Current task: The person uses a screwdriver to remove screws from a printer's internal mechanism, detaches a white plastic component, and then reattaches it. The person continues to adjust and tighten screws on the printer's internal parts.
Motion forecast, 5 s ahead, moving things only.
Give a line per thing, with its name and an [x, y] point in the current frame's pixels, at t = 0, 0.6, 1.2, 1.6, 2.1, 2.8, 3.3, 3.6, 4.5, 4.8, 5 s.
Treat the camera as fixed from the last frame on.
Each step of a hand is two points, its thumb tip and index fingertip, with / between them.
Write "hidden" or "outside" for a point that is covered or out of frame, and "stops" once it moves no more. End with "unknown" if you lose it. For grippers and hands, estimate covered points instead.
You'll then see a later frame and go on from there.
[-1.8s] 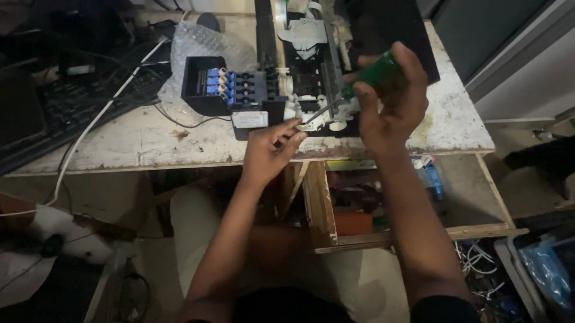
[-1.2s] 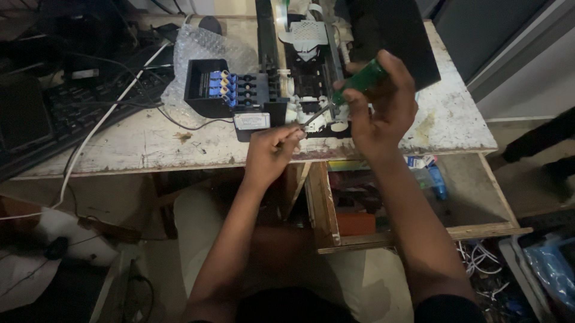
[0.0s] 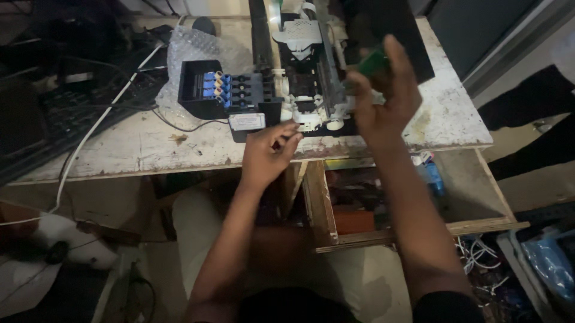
green-handled screwdriver: [357, 76] [348, 74] [351, 72] [350, 74] [343, 79] [332, 63] [330, 69] [334, 61] [332, 66] stops
right hand: [353, 71]/[387, 37] [341, 73]/[366, 43] [342, 74]/[366, 43] [338, 77]/[363, 44] [333, 82]/[354, 51] [334, 65]/[352, 31] [326, 65]/[337, 26] [333, 54]/[335, 30] [320, 61]/[324, 34] [320, 65]/[324, 32] [328, 61]/[331, 28]

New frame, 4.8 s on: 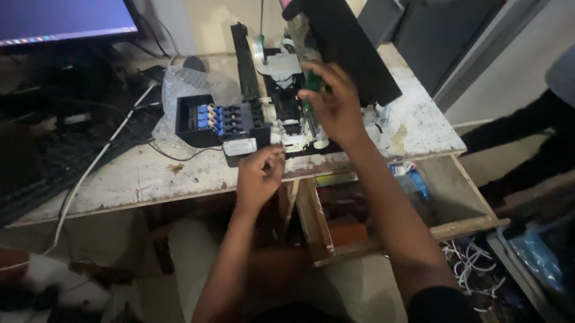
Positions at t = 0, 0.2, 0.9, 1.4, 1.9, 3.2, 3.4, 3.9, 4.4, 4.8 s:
green-handled screwdriver: [309, 93] [312, 93] [414, 144] [369, 163] [358, 161] [365, 172] stops
right hand: [302, 92]/[303, 64] [309, 88]/[309, 61] [408, 112]/[410, 106] [360, 135]/[361, 128] [359, 128]/[354, 124] [336, 134]/[337, 131] [336, 134]/[340, 133] [337, 133]/[339, 131] [338, 130]/[345, 125] [339, 128]/[348, 129]

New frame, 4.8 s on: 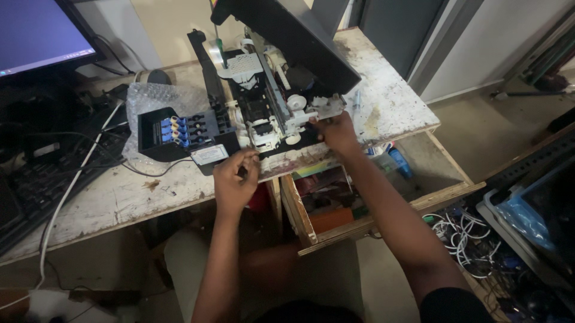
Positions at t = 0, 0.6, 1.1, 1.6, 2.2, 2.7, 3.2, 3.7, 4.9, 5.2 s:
green-handled screwdriver: [342, 161] [342, 160] [340, 159] [337, 157] [333, 154] [334, 153] [334, 154] [370, 130] [356, 104] [356, 104]
left hand: [256, 159]/[257, 151] [255, 159]/[255, 151] [255, 162]/[256, 151] [254, 161]/[256, 152] [255, 160]/[258, 150] [256, 161]/[256, 151] [254, 161]/[257, 152] [255, 159]/[258, 152] [313, 115]/[312, 101] [317, 119]/[312, 103]
right hand: [312, 120]/[320, 119] [308, 123]/[315, 116] [309, 120]/[315, 121] [309, 121]/[315, 120] [309, 122]/[314, 122] [310, 124]/[313, 124] [308, 122]/[313, 123] [344, 103]/[349, 106] [334, 94]/[334, 96] [336, 93]/[335, 94]

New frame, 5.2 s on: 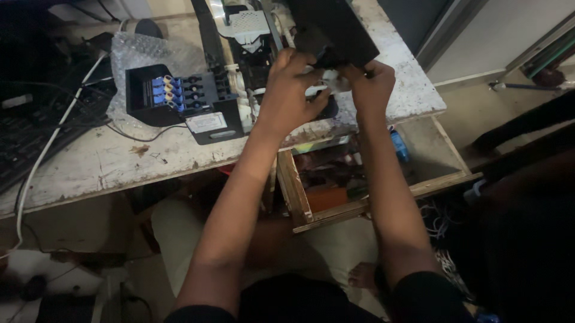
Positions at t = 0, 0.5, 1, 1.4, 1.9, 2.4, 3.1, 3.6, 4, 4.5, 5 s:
green-handled screwdriver: [367, 80] [368, 81] [369, 82] [368, 84] [372, 89] [365, 81] [365, 82] [370, 85] [371, 108] stops
left hand: [325, 92]/[321, 74] [325, 92]/[321, 80] [327, 92]/[321, 71] [326, 93]/[330, 69] [324, 93]/[330, 69] [324, 92]/[329, 66] [325, 93]/[331, 66] [325, 93]/[332, 70] [324, 93]/[331, 69] [326, 91]/[330, 70] [329, 83]/[334, 65]
right hand: [346, 65]/[346, 67] [348, 70]/[348, 68] [345, 71]/[350, 83] [352, 74]/[349, 76] [353, 78]/[354, 77] [344, 72]/[353, 74] [343, 78]/[347, 74] [349, 77]/[350, 74] [342, 76]/[343, 75] stops

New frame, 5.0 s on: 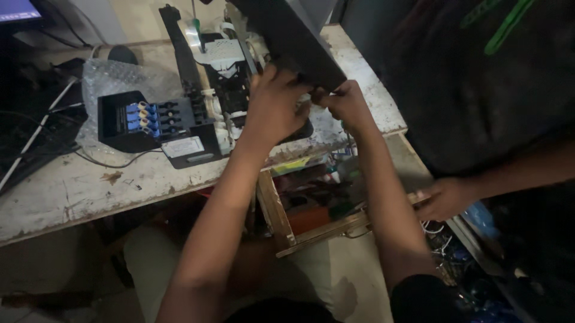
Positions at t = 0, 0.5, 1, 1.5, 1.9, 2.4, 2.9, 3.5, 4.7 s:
green-handled screwdriver: [347, 131] [339, 104] [337, 104] [338, 103] [339, 108] [340, 110] [338, 112] hidden [361, 106]
left hand: [303, 106]/[307, 90] [310, 91]/[300, 86] [307, 94]/[308, 89] [308, 93]/[310, 89] [310, 97]/[310, 89] [308, 97]/[309, 91] [311, 94]/[310, 88] [307, 101]/[308, 95] [314, 100]/[317, 94]
right hand: [318, 99]/[317, 99] [319, 98]/[319, 100] [316, 101]/[326, 101] [316, 99]/[325, 102] [319, 104]/[318, 97] [321, 106]/[320, 98] [319, 105]/[319, 100] [318, 107]/[317, 104] [353, 97]/[352, 98]

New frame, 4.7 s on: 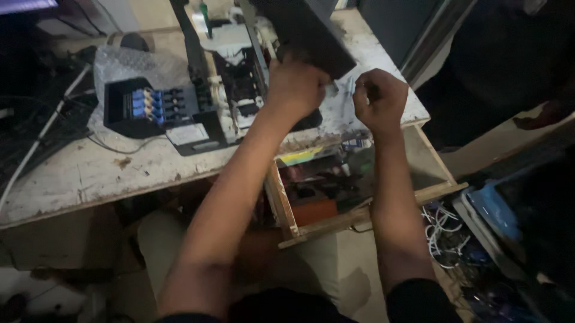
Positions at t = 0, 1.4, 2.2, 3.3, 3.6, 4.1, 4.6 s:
green-handled screwdriver: [372, 94] [396, 84] [385, 79] [379, 81] stops
left hand: [322, 87]/[326, 82] [318, 88]/[316, 77] [316, 90]/[318, 78] [312, 90]/[309, 78] [314, 90]/[312, 79] [311, 92]/[306, 79] [312, 91]/[306, 81]
right hand: [364, 84]/[363, 85] [389, 78]/[398, 65] [374, 81]/[383, 67] [358, 80]/[376, 72] stops

